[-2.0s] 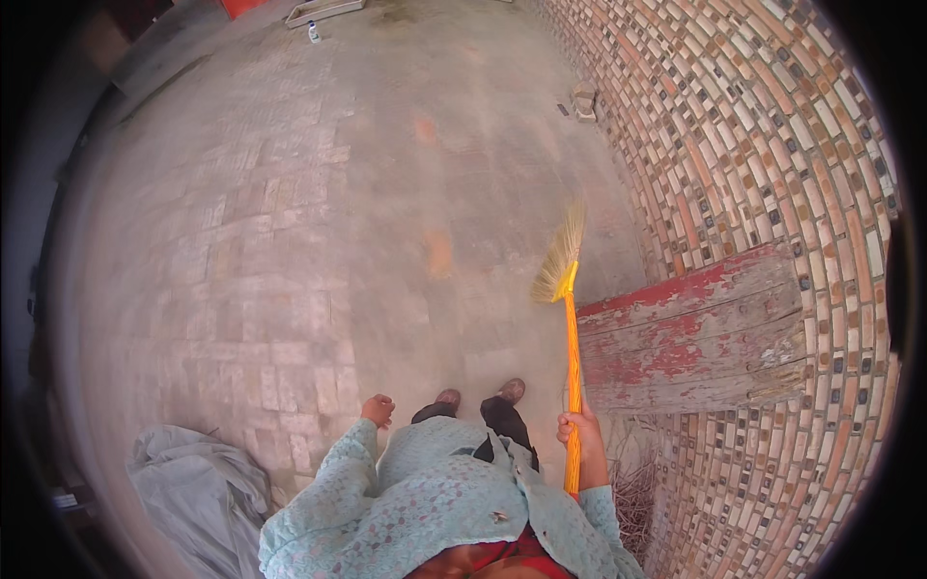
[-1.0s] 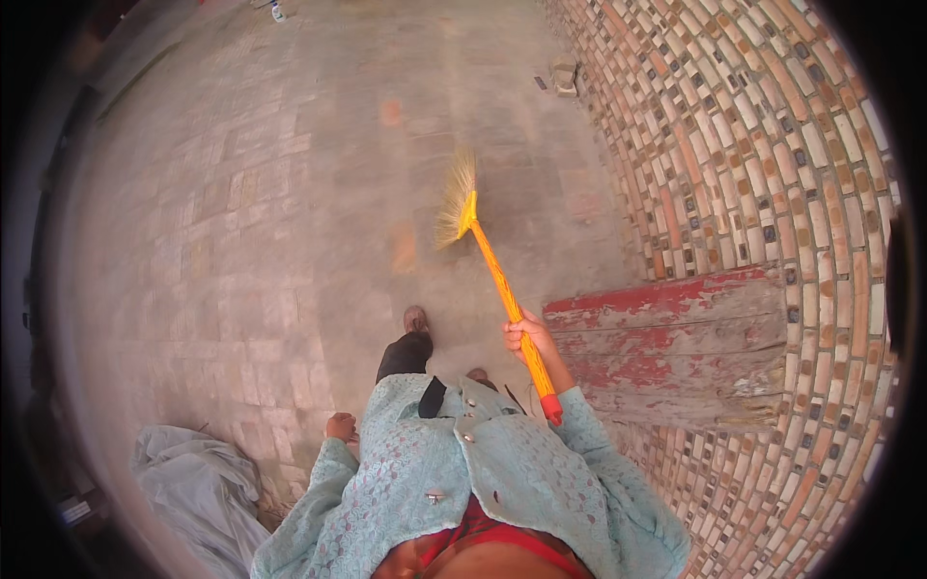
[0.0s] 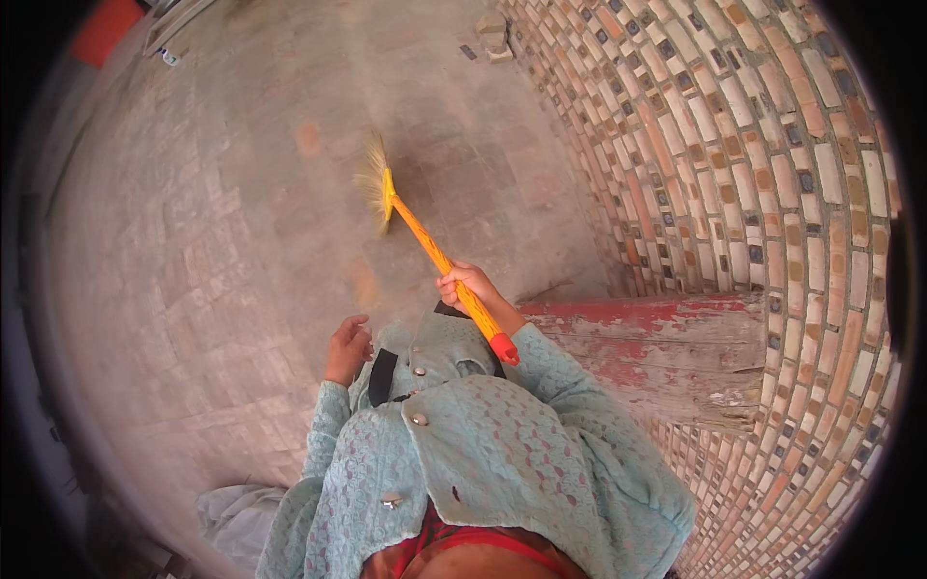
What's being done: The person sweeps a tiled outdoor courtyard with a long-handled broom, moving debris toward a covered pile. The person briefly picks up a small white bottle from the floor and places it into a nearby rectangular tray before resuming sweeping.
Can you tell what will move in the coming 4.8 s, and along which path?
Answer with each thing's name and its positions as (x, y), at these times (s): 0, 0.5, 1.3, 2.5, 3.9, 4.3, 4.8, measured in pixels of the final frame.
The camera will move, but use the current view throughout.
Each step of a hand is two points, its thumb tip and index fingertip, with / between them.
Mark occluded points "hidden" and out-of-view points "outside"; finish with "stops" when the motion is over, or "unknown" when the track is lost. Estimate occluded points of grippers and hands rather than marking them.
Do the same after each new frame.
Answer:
yellow-handled straw broom: (416, 229) (440, 160) (325, 70) outside outside outside outside
left hand: (365, 332)/(366, 322) (353, 270)/(359, 262) (334, 132)/(341, 128) (303, 20)/(298, 23) outside (372, 4)/(371, 0) (371, 16)/(371, 13)
right hand: (449, 280)/(443, 264) (436, 212)/(438, 207) (330, 128)/(346, 114) (462, 18)/(464, 25) (506, 24)/(507, 34) (501, 22)/(501, 30) (489, 18)/(490, 25)

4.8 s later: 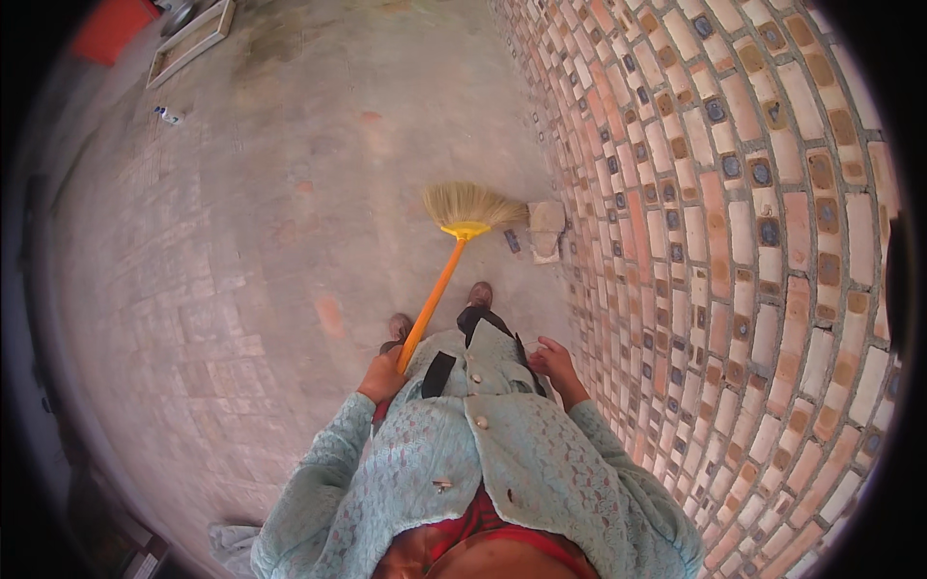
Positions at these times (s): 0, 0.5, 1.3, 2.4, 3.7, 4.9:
yellow-handled straw broom: (450, 265) (356, 267) (303, 226) (261, 118) (316, 32) outside
left hand: (406, 372)/(406, 352) (374, 379)/(372, 371) (351, 335)/(346, 324) (287, 164)/(282, 167) (299, 74)/(303, 77) (325, 17)/(329, 19)
right hand: (540, 351)/(539, 339) (537, 333)/(536, 321) (510, 233)/(506, 218) (472, 71)/(470, 70) (440, 15)/(440, 19) (476, 36)/(476, 41)

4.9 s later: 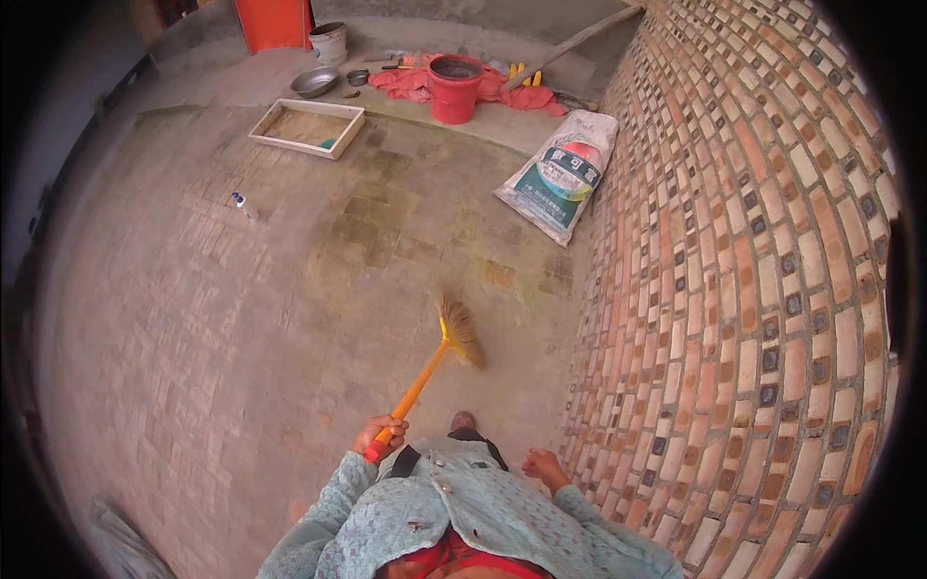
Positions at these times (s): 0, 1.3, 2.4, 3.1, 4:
yellow-handled straw broom: (433, 363) (424, 268) (294, 196) (298, 190) (188, 204)
left hand: (396, 422)/(399, 420) (323, 339)/(337, 341) (317, 412)/(321, 413) (261, 351)/(265, 355) (205, 211)/(208, 214)
right hand: (529, 455)/(528, 450) (428, 293)/(430, 296) (321, 194)/(320, 198) (306, 198)/(307, 200) (216, 207)/(226, 216)

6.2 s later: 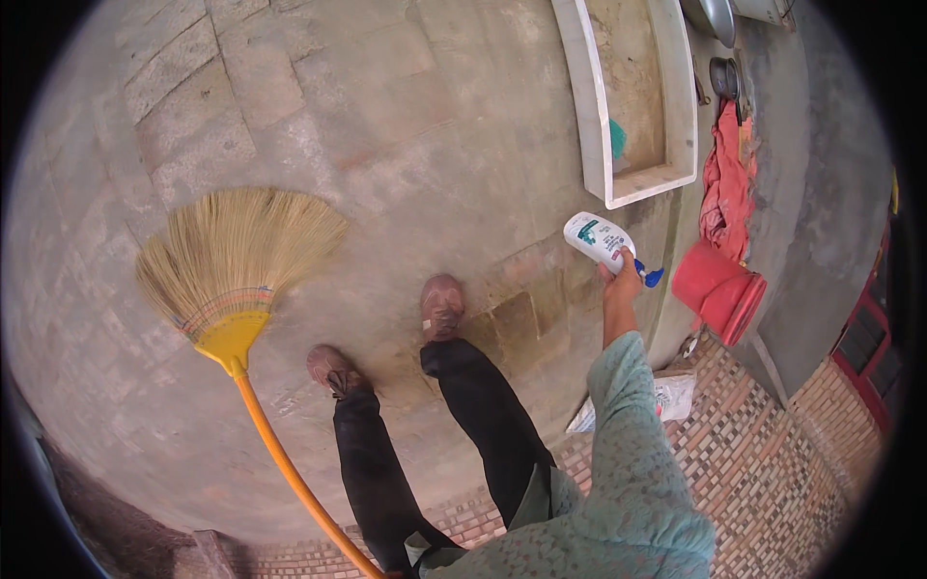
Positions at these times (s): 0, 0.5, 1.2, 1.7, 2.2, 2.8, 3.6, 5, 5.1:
yellow-handled straw broom: hidden hidden (241, 436) (246, 543) outside outside outside hidden hidden
right hand: (624, 248)/(628, 253) (609, 235)/(605, 245) (524, 412)/(518, 396) (505, 487)/(499, 439) (504, 526)/(485, 478) outside outside outside outside

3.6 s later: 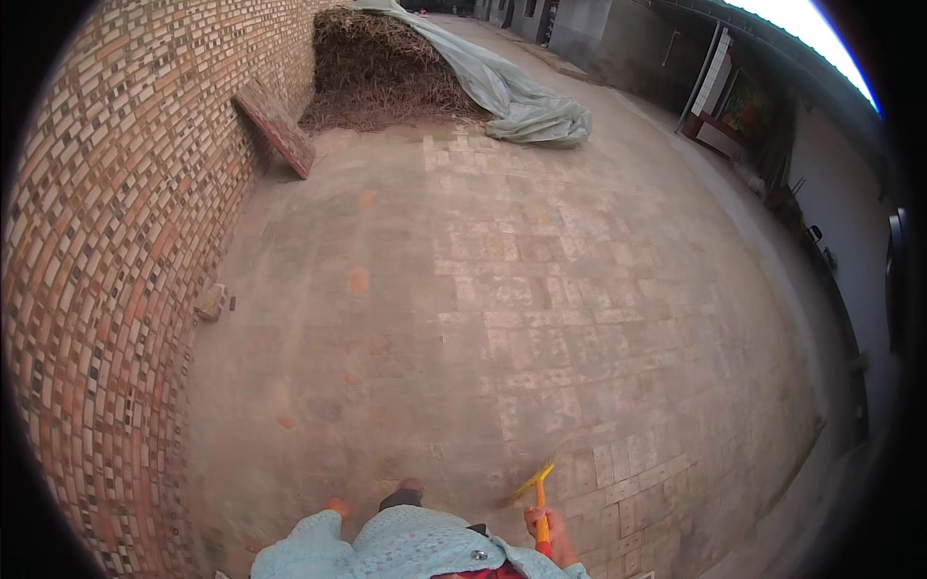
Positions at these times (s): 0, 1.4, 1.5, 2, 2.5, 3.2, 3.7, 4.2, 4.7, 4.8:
yellow-handled straw broom: (540, 495) (581, 442) (555, 430) (494, 478) (575, 496) (578, 431) (459, 389) (548, 387) (524, 275) (502, 265)
left hand: (349, 512)/(348, 515) (370, 514)/(371, 516) (367, 511)/(367, 514) (359, 514)/(360, 516) (369, 511)/(371, 511) (362, 527)/(361, 525) (387, 492)/(387, 494) (453, 400)/(453, 399) (512, 366)/(510, 366) (492, 359)/(487, 357)
right hand: (537, 509)/(532, 510) (572, 483)/(567, 484) (559, 485)/(555, 486) (517, 484)/(511, 485) (586, 515)/(582, 515) (585, 470)/(582, 471) (496, 407)/(490, 408) (542, 390)/(542, 389) (499, 343)/(508, 330) (497, 341)/(495, 331)

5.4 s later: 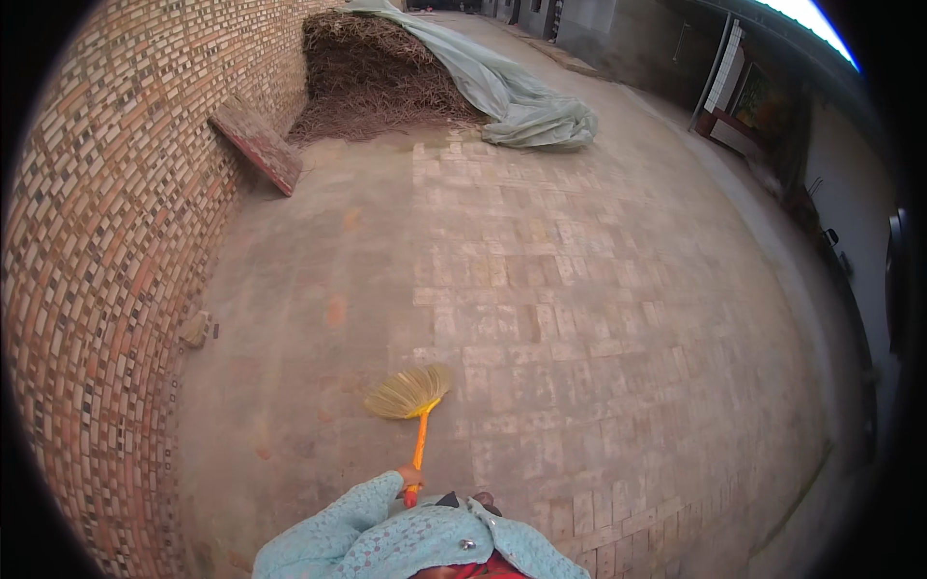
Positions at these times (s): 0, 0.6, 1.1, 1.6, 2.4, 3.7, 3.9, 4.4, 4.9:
yellow-handled straw broom: (423, 424) (500, 407) (425, 385) (478, 355) (465, 286) (462, 300) (507, 321) (556, 311) (463, 273)
left hand: (424, 481)/(421, 479) (442, 487)/(438, 484) (421, 462)/(416, 463) (476, 414)/(474, 416) (470, 350)/(466, 349) (460, 352)/(453, 351) (491, 372)/(485, 371) (521, 368)/(519, 363) (473, 328)/(466, 327)
right hand: (526, 521)/(534, 522) (532, 518)/(533, 517) (543, 495)/(542, 495) (566, 428)/(564, 427) (577, 401)/(573, 404) (582, 448)/(578, 450) (583, 450)/(578, 453) (574, 459)/(573, 455) (597, 367)/(595, 368)

